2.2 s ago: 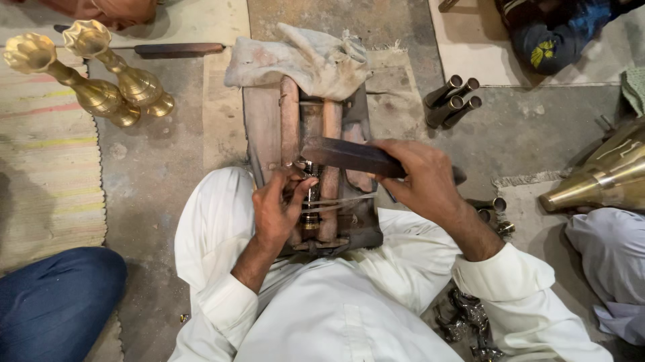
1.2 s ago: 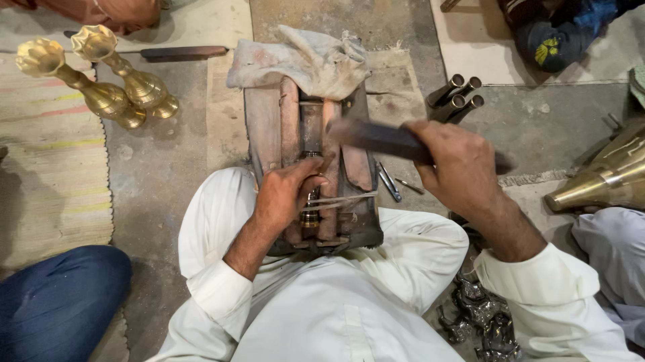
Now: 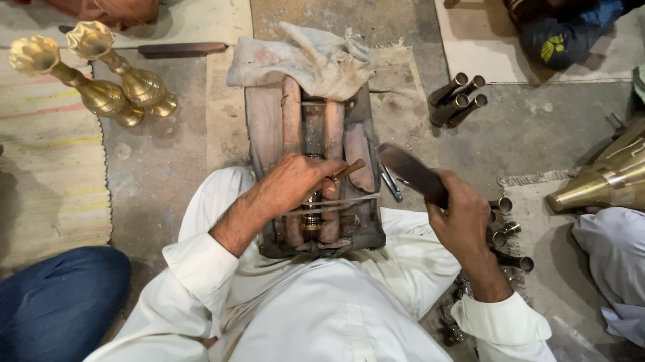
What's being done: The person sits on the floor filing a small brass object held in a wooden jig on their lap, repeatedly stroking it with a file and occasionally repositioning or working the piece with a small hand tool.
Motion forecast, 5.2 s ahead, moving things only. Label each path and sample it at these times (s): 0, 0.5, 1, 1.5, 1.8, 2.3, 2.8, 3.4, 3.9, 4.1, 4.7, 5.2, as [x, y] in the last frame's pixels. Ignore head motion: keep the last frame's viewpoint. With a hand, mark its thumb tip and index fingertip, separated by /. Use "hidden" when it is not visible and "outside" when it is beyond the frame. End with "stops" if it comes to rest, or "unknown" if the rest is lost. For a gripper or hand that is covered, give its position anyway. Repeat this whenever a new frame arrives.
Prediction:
dark flat wooden mallet stick: [428, 184] [430, 191] [403, 175] [411, 151] [427, 156] [435, 173] [437, 170] [431, 186] [430, 185] [428, 180] [426, 189] [407, 175]
small engraving chisel: [346, 172] [341, 176] [303, 167] [321, 168] [328, 170] [339, 167] [351, 169] [355, 172] [351, 171] [349, 170] [320, 158] [303, 162]
left hand: [327, 183]/[343, 167] [321, 185]/[340, 168] [317, 176]/[303, 170] [322, 178]/[319, 161] [327, 181]/[324, 165] [326, 179]/[332, 165] [336, 182]/[344, 167] [334, 183]/[349, 167] [335, 183]/[349, 167] [327, 181]/[345, 165] [322, 171]/[322, 151] [316, 172]/[303, 162]
right hand: [430, 196]/[433, 172] [432, 199]/[430, 173] [402, 182]/[398, 152] [419, 161]/[416, 130] [426, 165]/[418, 137] [431, 183]/[426, 153] [422, 187]/[434, 169] [420, 195]/[434, 180] [419, 195]/[432, 178] [419, 191]/[433, 173] [423, 197]/[416, 168] [405, 184]/[399, 154]

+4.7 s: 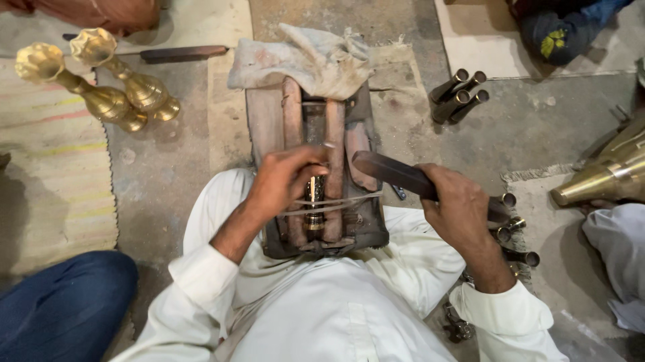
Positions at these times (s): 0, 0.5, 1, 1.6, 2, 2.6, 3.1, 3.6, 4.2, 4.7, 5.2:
dark flat wooden mallet stick: [429, 186] [410, 172] [428, 157] [438, 176] [434, 172] [425, 150] [422, 141] [386, 138] [414, 122] [418, 119] [419, 118]
small engraving chisel: [322, 157] [305, 162] [332, 162] [344, 160] [348, 165] [336, 161] [298, 145] [297, 158] [315, 149] [322, 149] [323, 150]
left hand: [325, 170]/[325, 150] [318, 172]/[305, 162] [331, 171]/[327, 156] [329, 171]/[340, 154] [331, 174]/[346, 157] [330, 172]/[329, 160] [312, 156]/[303, 144] [315, 167]/[300, 159] [324, 164]/[313, 150] [327, 164]/[318, 151] [329, 168]/[318, 150]
right hand: [427, 194]/[419, 165] [408, 181]/[402, 152] [425, 167]/[417, 136] [435, 188]/[432, 160] [435, 179]/[437, 155] [430, 165]/[428, 135] [415, 162]/[425, 136] [393, 142]/[384, 119] [411, 133]/[394, 102] [420, 136]/[408, 103] [424, 134]/[418, 104]

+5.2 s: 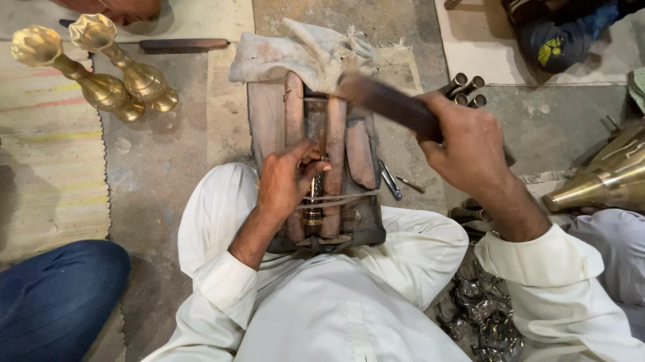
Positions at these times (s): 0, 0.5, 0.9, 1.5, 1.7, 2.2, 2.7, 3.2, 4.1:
dark flat wooden mallet stick: [418, 119] [423, 134] [425, 137] [414, 121] [354, 122] [327, 143] [376, 142] [421, 142] [423, 142]
small engraving chisel: [322, 147] [331, 149] [324, 150] [307, 148] [268, 150] [265, 173] [312, 149] [332, 155] [332, 151]
left hand: [327, 165]/[317, 147] [324, 168]/[322, 152] [319, 166]/[318, 146] [315, 163]/[307, 151] [291, 160]/[280, 151] [284, 182]/[276, 172] [321, 163]/[311, 147] [328, 166]/[327, 150] [330, 164]/[324, 152]
right hand: [423, 134]/[418, 104] [424, 146]/[429, 116] [416, 141]/[408, 114] [406, 123]/[386, 101] [354, 147]/[365, 123] [314, 167]/[325, 153] [370, 169]/[375, 149] [419, 154]/[409, 118] [426, 153]/[416, 122]

